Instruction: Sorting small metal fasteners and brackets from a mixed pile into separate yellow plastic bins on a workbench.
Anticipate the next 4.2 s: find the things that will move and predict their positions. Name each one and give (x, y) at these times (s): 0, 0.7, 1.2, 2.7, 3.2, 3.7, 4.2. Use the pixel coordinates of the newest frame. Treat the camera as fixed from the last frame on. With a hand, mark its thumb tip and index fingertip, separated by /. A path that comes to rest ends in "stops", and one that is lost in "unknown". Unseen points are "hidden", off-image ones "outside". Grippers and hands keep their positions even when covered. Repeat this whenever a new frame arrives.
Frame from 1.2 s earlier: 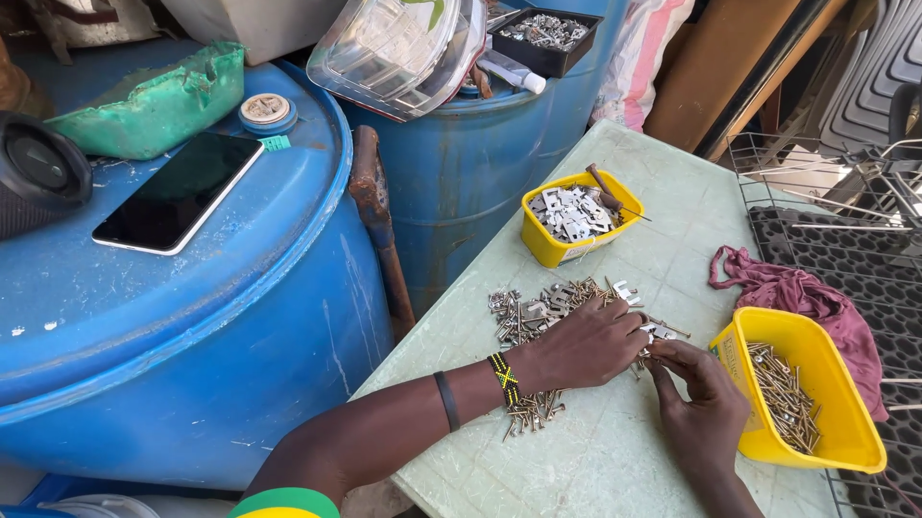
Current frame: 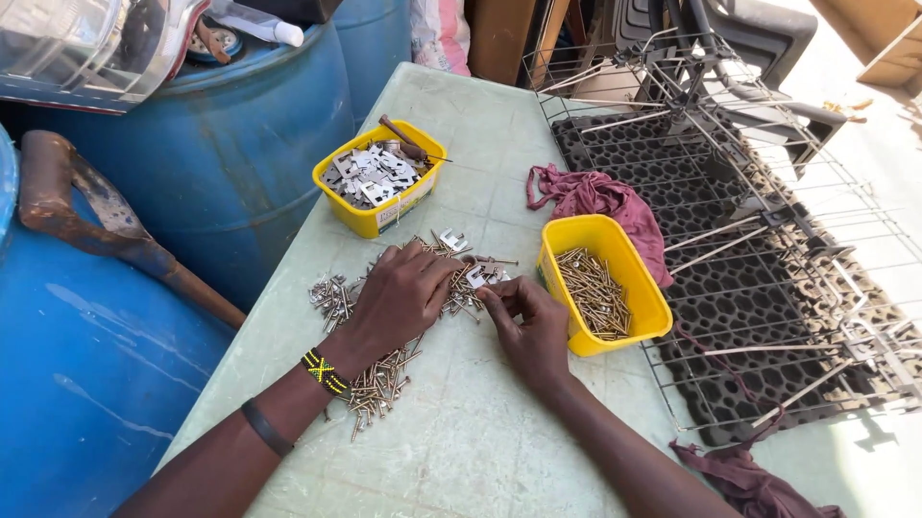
long metal screw: (477, 292) (473, 304) (462, 314) (471, 291) (609, 243) (607, 267) (537, 265)
left hand: (452, 274)/(460, 267) (449, 256)/(442, 258) (396, 221)/(393, 232) (432, 255)/(423, 254) (430, 256)/(425, 252) (430, 257)/(424, 254) (445, 258)/(428, 272)
right hand: (483, 292)/(487, 295) (475, 305)/(479, 296) (469, 320)/(469, 313) (488, 299)/(470, 289) (615, 254)/(609, 234) (611, 270)/(604, 246) (549, 275)/(538, 251)

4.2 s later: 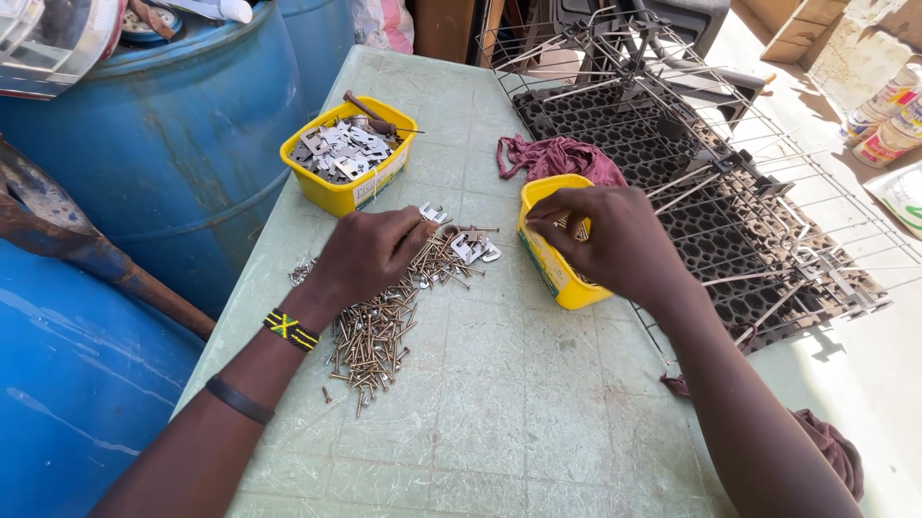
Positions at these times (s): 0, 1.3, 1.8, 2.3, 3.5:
long metal screw: (526, 222) (578, 207) hidden hidden hidden
left hand: (433, 226)/(416, 244) (445, 278)/(442, 267) (444, 276)/(443, 264) (438, 271)/(438, 275) (458, 252)/(454, 251)
right hand: (539, 230)/(526, 208) (601, 207)/(594, 184) (595, 212)/(590, 188) (522, 363)/(481, 339) (484, 281)/(491, 269)

